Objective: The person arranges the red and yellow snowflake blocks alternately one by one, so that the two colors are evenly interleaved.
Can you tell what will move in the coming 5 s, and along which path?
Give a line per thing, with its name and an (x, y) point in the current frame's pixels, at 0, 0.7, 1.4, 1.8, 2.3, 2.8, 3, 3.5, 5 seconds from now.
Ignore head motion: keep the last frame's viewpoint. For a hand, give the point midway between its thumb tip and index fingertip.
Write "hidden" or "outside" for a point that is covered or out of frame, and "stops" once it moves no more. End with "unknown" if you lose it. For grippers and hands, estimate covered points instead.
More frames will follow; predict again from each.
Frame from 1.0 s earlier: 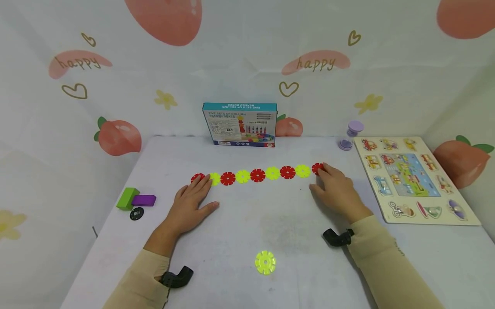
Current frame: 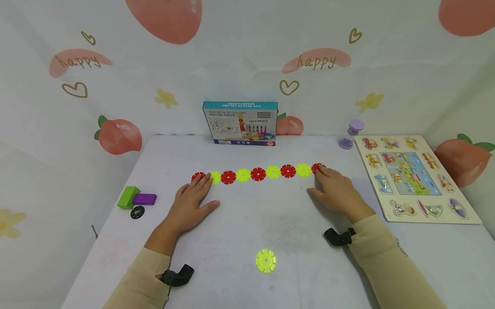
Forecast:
yellow snowflake block: (266, 261) (266, 261) (266, 261) (265, 262) (275, 244) (332, 168) stops
right hand: (311, 182) (314, 164) (266, 243) (265, 266) (276, 238) (338, 168) (341, 170) (327, 177) (326, 179)

